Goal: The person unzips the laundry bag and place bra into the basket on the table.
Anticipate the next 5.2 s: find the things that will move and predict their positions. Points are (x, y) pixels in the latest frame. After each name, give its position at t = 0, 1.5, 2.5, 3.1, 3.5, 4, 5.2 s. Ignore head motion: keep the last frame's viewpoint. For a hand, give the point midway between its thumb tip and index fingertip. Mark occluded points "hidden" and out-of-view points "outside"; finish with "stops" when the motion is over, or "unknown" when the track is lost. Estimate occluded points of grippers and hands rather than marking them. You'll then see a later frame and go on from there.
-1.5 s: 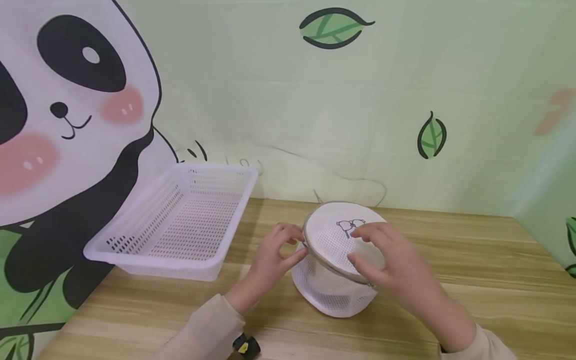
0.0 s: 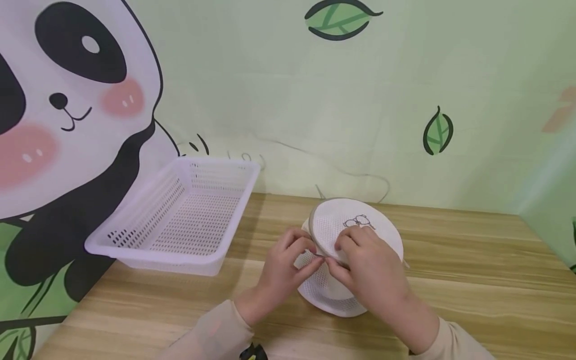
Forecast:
left hand: (313, 249) (313, 251) (314, 255) (317, 258) (320, 261) (321, 261) (327, 264)
right hand: (328, 249) (339, 238) (399, 222) (448, 237) (449, 246) (452, 264) (444, 273)

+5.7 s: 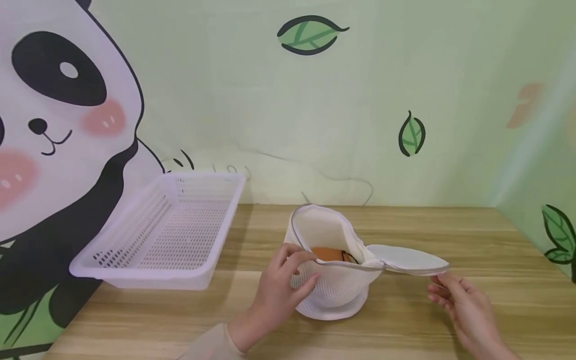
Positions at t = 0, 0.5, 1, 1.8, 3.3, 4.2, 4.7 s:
white mesh laundry bag: (330, 264) (330, 266) (330, 266) (332, 270) (337, 278) stops
left hand: (312, 261) (296, 243) (297, 241) (300, 251) (311, 270) (311, 268) (311, 265)
right hand: (422, 266) (411, 282) (411, 277) (389, 267) (366, 255) (367, 260) (368, 264)

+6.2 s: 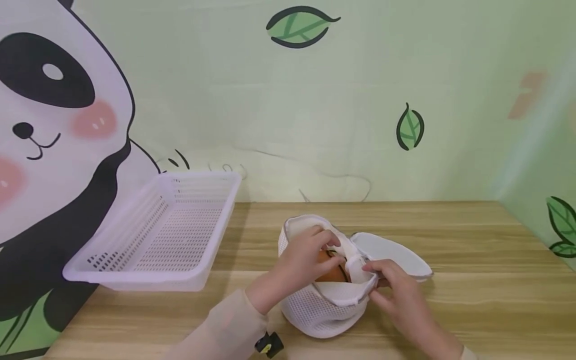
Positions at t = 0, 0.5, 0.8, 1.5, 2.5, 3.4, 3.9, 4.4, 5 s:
orange bra with black straps: (329, 269) (329, 269) (324, 268) (322, 270) (325, 275) (327, 273) (328, 266) (324, 262) (319, 255)
left hand: (333, 247) (323, 253) (320, 257) (319, 261) (320, 268) (320, 265) (318, 261) (313, 254) (307, 247)

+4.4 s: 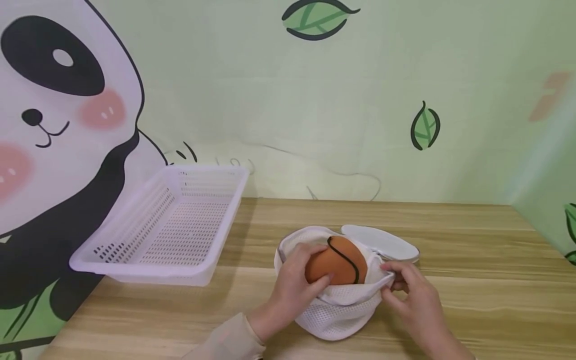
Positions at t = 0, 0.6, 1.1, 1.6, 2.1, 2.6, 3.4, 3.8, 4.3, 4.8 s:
orange bra with black straps: (336, 263) (331, 256) (328, 250) (326, 246) (322, 242) (317, 237) (303, 219) (290, 202) (263, 179) (222, 149)
left hand: (322, 254) (317, 246) (313, 240) (310, 236) (304, 233) (297, 229) (286, 210) (274, 194) (250, 171) (210, 145)

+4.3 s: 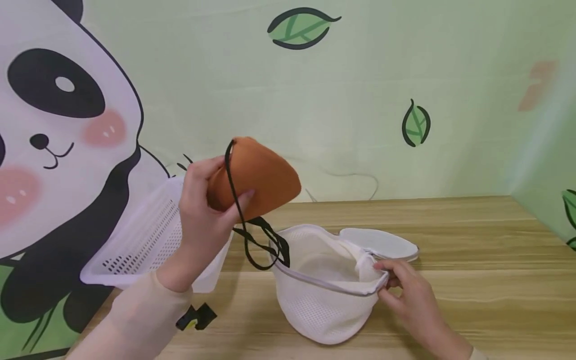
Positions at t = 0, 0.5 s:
orange bra with black straps: (254, 180) (214, 155)
left hand: (241, 174) (203, 152)

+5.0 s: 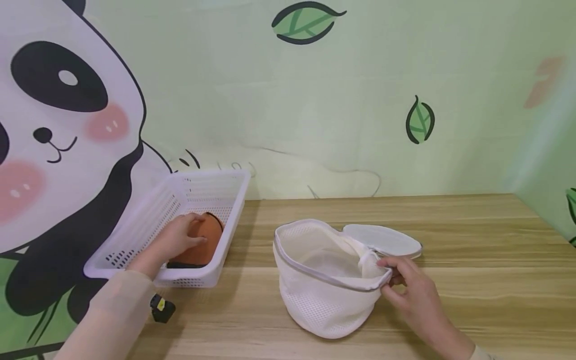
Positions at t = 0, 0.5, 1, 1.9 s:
left hand: (210, 225) (210, 226) (208, 221) (220, 210)

